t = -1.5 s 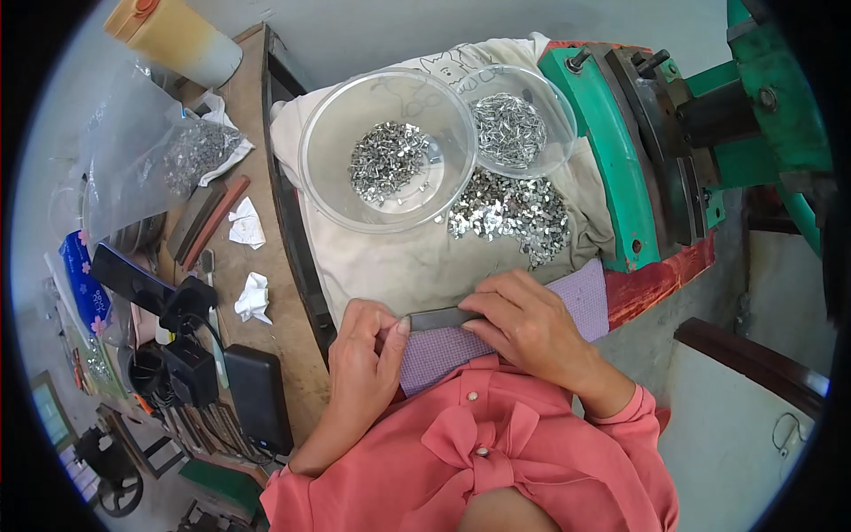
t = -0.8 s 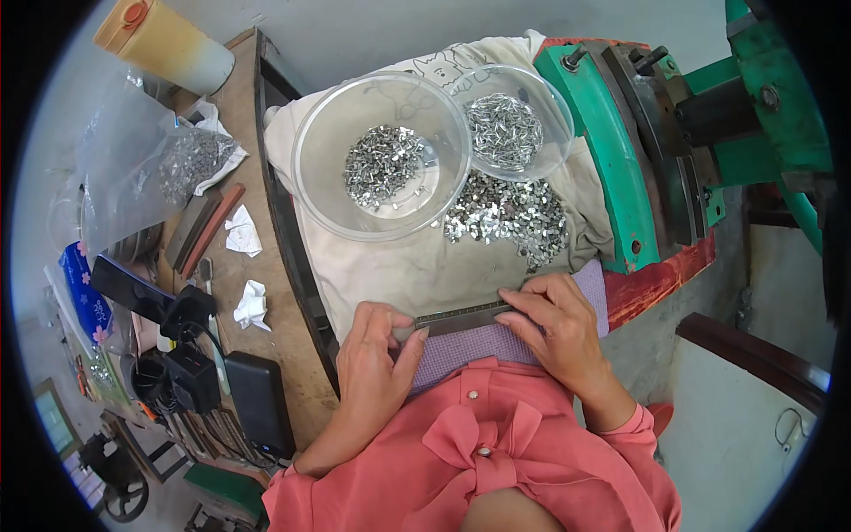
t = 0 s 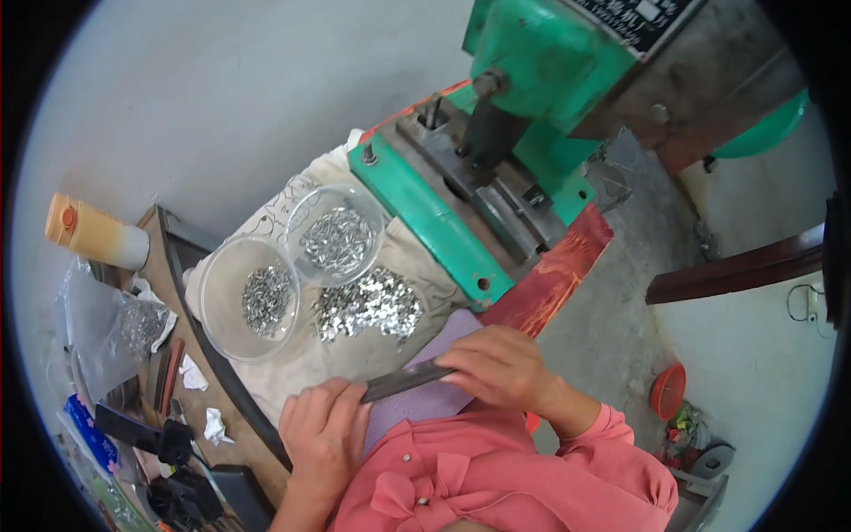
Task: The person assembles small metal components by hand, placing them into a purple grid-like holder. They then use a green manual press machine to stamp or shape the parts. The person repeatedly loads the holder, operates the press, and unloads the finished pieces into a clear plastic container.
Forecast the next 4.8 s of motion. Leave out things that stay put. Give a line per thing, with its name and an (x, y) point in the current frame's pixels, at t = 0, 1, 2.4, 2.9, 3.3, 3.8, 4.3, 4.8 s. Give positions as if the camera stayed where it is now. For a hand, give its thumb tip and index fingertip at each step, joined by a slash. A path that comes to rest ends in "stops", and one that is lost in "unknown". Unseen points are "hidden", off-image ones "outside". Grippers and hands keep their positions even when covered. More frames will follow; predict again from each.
slotted dark metal die bar: (406, 378) (540, 254) (505, 232) (487, 197) (478, 196) (479, 196) (496, 235) (493, 234)
flat plain metal cover bar: (407, 383) (539, 258) (500, 234) (484, 199) (474, 199) (475, 199) (493, 239) (489, 238)
left hand: (363, 411)/(358, 391) (506, 273)/(519, 245) (518, 272)/(473, 192) (499, 221)/(451, 152) (491, 215)/(443, 150) (492, 212)/(443, 147) (510, 266)/(469, 191) (506, 270)/(465, 195)
right hand: (446, 377)/(445, 358) (535, 273)/(549, 253) (765, 136)/(766, 131) (783, 96)/(784, 97) (766, 130)/(767, 131) (770, 123)/(775, 121) (792, 104)/(792, 98) (635, 180)/(643, 169)

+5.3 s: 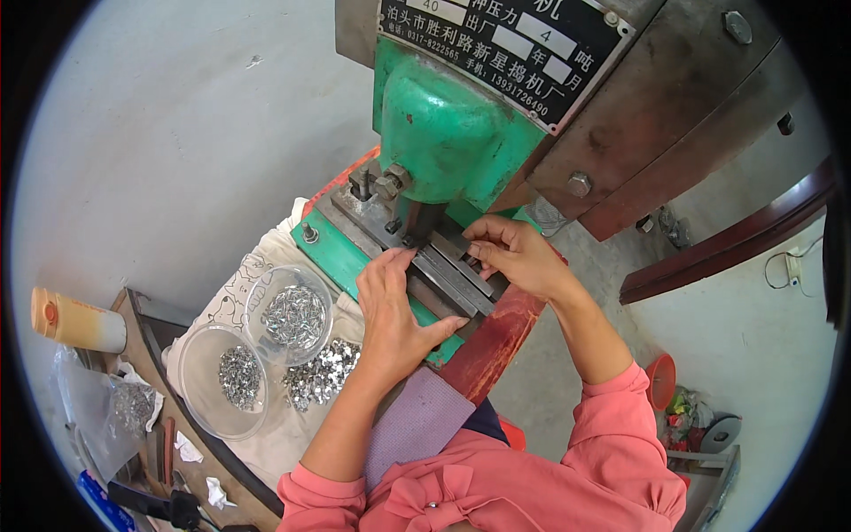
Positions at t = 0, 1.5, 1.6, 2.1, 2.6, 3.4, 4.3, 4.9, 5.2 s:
slotted dark metal die bar: (435, 293) (190, 380) (183, 377) (363, 456) (356, 453) (341, 460) stops
flat plain metal cover bar: (431, 297) (195, 393) (197, 392) (403, 420) (360, 435) (365, 421) stops
left hand: (454, 324)/(411, 249) (205, 391)/(196, 367) (197, 388)/(182, 368) (347, 467)/(364, 460) (338, 470)/(315, 450) (318, 438)/(308, 428) (318, 444)/(308, 440) (322, 458)/(315, 446) (321, 455)/(310, 449)
right hand: (467, 246)/(458, 240) (219, 355)/(214, 339) (226, 356)/(225, 342) (437, 397)/(441, 390) (389, 417)/(381, 401) (343, 416)/(337, 411) (357, 449)/(346, 443) (344, 441)/(339, 436) (372, 456)/(367, 452)

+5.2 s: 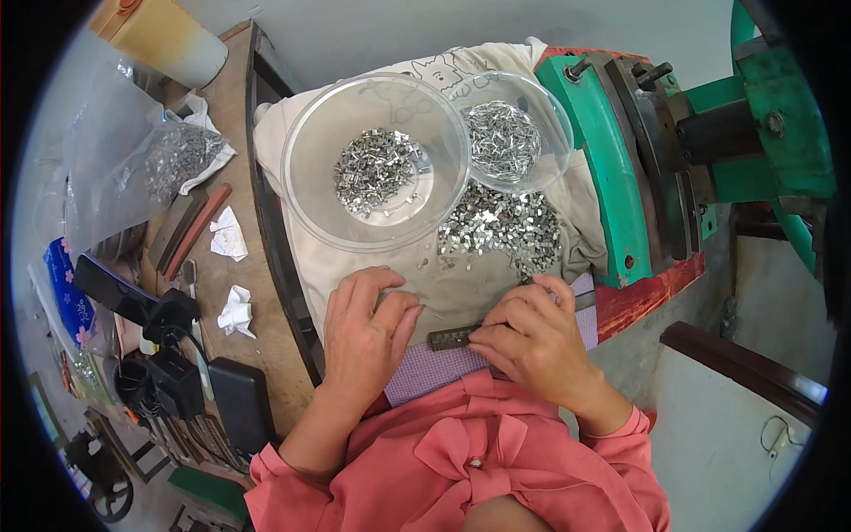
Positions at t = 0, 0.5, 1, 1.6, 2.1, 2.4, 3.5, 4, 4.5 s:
left hand: (409, 314)/(407, 302) (401, 321)/(397, 311) (401, 320)/(405, 307) (407, 332)/(404, 326) (434, 351)/(430, 341) (428, 353)/(425, 334) (437, 350)/(435, 339) (443, 346)/(442, 338) (441, 347)/(445, 340)
right hand: (481, 344)/(485, 338) (476, 273)/(483, 268) (461, 345)/(463, 341) (455, 275)/(462, 271) (477, 309)/(486, 301) (449, 349)/(456, 343) (485, 262)/(485, 254) (458, 278)/(467, 269) (480, 307)/(490, 299)

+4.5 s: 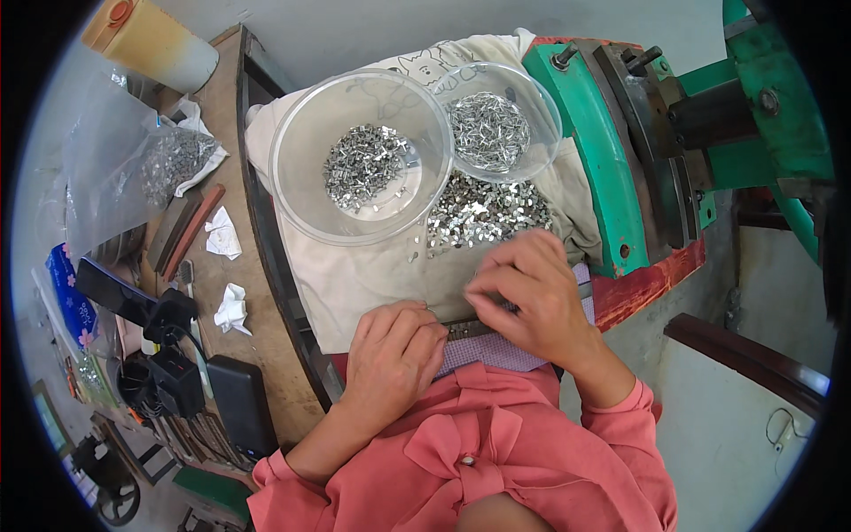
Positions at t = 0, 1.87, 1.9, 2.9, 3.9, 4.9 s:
left hand: (436, 341)/(439, 333) (394, 281)/(395, 276) (393, 284)/(394, 279) (457, 341)/(453, 328) (365, 339)/(362, 334) (505, 515)/(535, 497)
right hand: (474, 299)/(482, 291) (431, 260)/(433, 253) (429, 259)/(432, 252) (488, 307)/(495, 301) (445, 258)/(444, 254) (441, 262)/(443, 249)

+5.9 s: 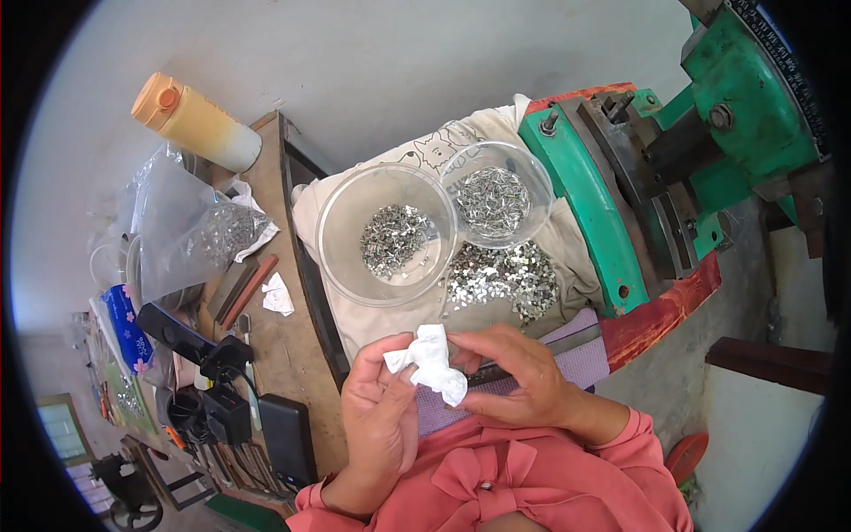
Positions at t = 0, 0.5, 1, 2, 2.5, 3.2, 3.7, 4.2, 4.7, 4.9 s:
crumpled white tissue: (429, 363) (467, 373) (474, 383) (526, 515) (569, 412) (757, 362) hidden hidden hidden hidden
left hand: (410, 374)/(402, 335) (447, 390)/(450, 359) (472, 409)/(467, 376) (520, 519)/(528, 503) (550, 412)/(557, 406) (598, 369)/(624, 354) (538, 353)/(553, 332) (423, 372)/(437, 353) (441, 383)/(443, 370) (464, 386)/(461, 370)
right hand: (456, 402)/(447, 334) (470, 392)/(468, 345) (481, 390)/(490, 380) (544, 495)/(548, 504) (600, 439)/(608, 415) (733, 354)/(748, 349) (712, 206)/(718, 198) (721, 353)/(715, 348) (548, 348)/(552, 339) (538, 334)/(538, 325)

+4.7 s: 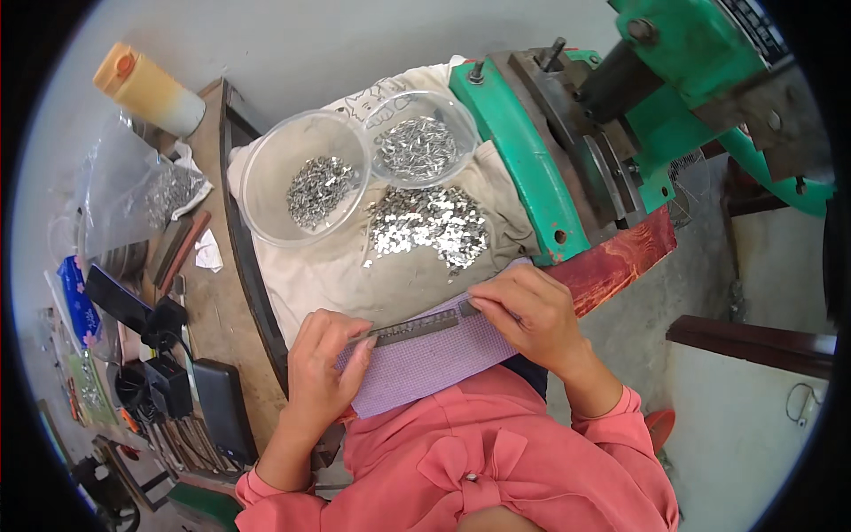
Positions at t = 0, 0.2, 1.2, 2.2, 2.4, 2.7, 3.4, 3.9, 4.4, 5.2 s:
slotted dark metal die bar: (414, 329) (416, 328) (436, 329) (449, 329) (452, 329) (445, 325) (456, 324) (453, 326) (424, 338) (436, 335)
left hand: (365, 343)/(364, 327) (390, 346)/(384, 328) (415, 351)/(409, 327) (431, 338)/(431, 323) (433, 342)/(431, 322) (434, 347)/(427, 324) (443, 338)/(439, 326) (440, 344)/(436, 317) (414, 357)/(410, 334) (423, 351)/(416, 338)
right hand: (478, 302)/(480, 291) (467, 289)/(465, 278) (467, 318)/(467, 307) (388, 273)/(377, 262) (392, 277)/(383, 265) (438, 292)/(432, 279) (476, 328)/(470, 311) (466, 322)/(465, 306) (444, 280)/(441, 266) (442, 307)/(444, 294)

